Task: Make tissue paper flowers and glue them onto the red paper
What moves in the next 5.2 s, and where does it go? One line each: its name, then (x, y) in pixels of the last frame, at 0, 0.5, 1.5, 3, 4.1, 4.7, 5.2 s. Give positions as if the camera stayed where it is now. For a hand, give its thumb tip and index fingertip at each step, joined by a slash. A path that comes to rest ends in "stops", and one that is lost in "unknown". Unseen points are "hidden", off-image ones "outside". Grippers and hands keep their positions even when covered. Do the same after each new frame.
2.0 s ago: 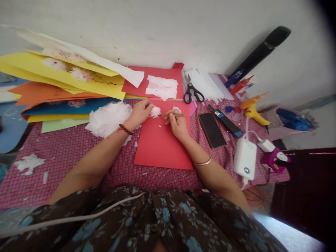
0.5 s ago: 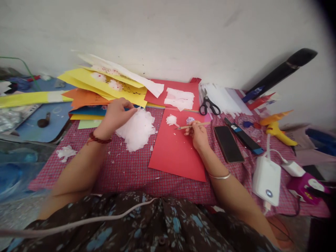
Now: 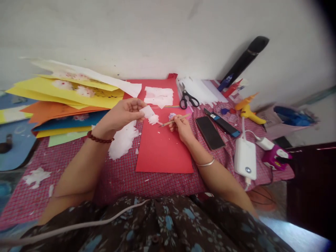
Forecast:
wooden paintbrush: (174, 120) (169, 114) (173, 113) (170, 117) (171, 116) (171, 115) (174, 114)
small white tissue piece: (148, 111) (144, 112) (155, 119) (154, 118) (154, 118) (156, 118) hidden
left hand: (145, 115)/(144, 111) (147, 115)/(142, 116) (151, 121)/(152, 119) (149, 123)/(151, 119) (152, 121)/(154, 117) (155, 120)/(156, 119) (149, 109)/(150, 103)
right hand: (172, 114)/(172, 120) (165, 110)/(166, 114) (172, 106)/(172, 113) (170, 111)/(169, 116) (166, 111)/(165, 116) (169, 109)/(167, 115) (173, 107)/(172, 114)

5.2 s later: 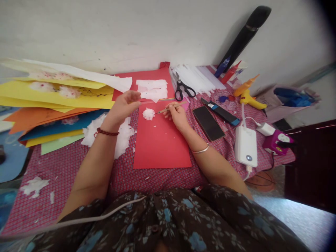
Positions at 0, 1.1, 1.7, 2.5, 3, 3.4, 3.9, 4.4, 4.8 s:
wooden paintbrush: (169, 108) (163, 112) (164, 113) (166, 111) (167, 112) (165, 111) (166, 109) (167, 111) (164, 114)
small white tissue piece: hidden hidden hidden (98, 108) (137, 119) (142, 124) (151, 120) (149, 118) (149, 116)
left hand: (141, 105)/(142, 98) (96, 110)/(93, 118) (87, 116)/(89, 119) (98, 106)/(98, 111) (140, 114)/(136, 118) (146, 126)/(142, 122) (150, 123)/(150, 122) (146, 120)/(145, 116) (144, 117)/(144, 116)
right hand: (168, 101)/(167, 108) (160, 109)/(162, 113) (160, 109)/(162, 113) (160, 108)/(162, 112) (162, 107)/(164, 112) (160, 105)/(163, 110) (160, 105)/(163, 109) (165, 103)/(166, 110) (159, 109)/(160, 114)

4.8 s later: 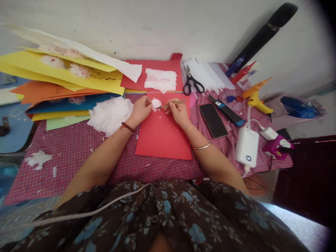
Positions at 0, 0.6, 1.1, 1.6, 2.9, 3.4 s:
wooden paintbrush: (171, 105) (171, 105) (204, 93) (200, 134) (209, 144) (211, 150)
left hand: (151, 107)/(151, 105) (150, 108)/(151, 105) (151, 121)/(153, 117) (154, 159)/(155, 153) (120, 162)/(124, 174) (117, 158)/(115, 154)
right hand: (168, 99)/(167, 104) (166, 102)/(165, 106) (204, 83)/(195, 95) (199, 128)/(193, 135) (213, 134)/(207, 138) (218, 138)/(210, 145)

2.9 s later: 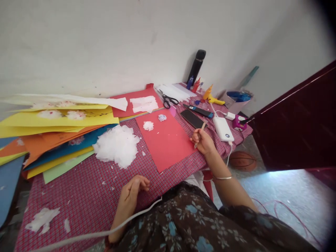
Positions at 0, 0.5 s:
left hand: (139, 178)/(146, 188) (135, 176)/(130, 175)

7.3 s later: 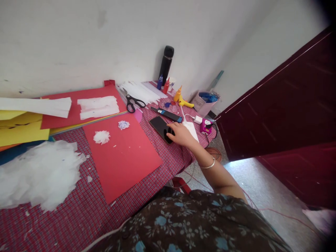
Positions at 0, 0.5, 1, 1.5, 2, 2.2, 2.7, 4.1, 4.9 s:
wooden paintbrush: hidden hidden (95, 181) (114, 150) (114, 150) (115, 149) (105, 147) (102, 153) (153, 104)
clear plastic paint palette: (170, 106) (170, 106) (170, 106) (170, 106) (171, 106) (169, 106) (172, 103) (142, 119) (142, 119)
right hand: (167, 134)/(166, 126) (177, 122)/(175, 119) (141, 163)/(125, 160) (165, 115)/(159, 115) (176, 111)/(175, 111) (174, 111)/(174, 112) (179, 109)/(178, 110) (138, 149)/(123, 143) (149, 101)/(149, 105)

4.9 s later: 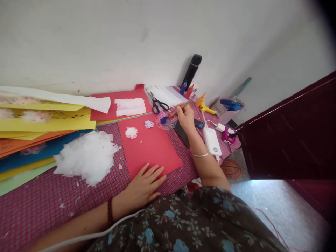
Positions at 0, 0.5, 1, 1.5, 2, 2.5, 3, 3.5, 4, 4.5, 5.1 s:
wooden paintbrush: (180, 107) (176, 111) (176, 111) (175, 112) (161, 114) (146, 123) (143, 124) (144, 122) (144, 124) (178, 111) (177, 113)
left hand: (160, 193)/(166, 178) (155, 187)/(166, 181) (156, 186)/(166, 181) (155, 186)/(166, 182) (159, 191)/(166, 182) stops
right hand: (178, 105)/(176, 108) (174, 110)/(171, 113) (173, 110)/(171, 113) (173, 111)/(170, 113) (160, 111)/(160, 114) (145, 120)/(145, 122) (142, 121)/(142, 124) (144, 120)/(142, 122) (142, 124)/(139, 125) (179, 107)/(177, 110) (178, 110)/(175, 112)

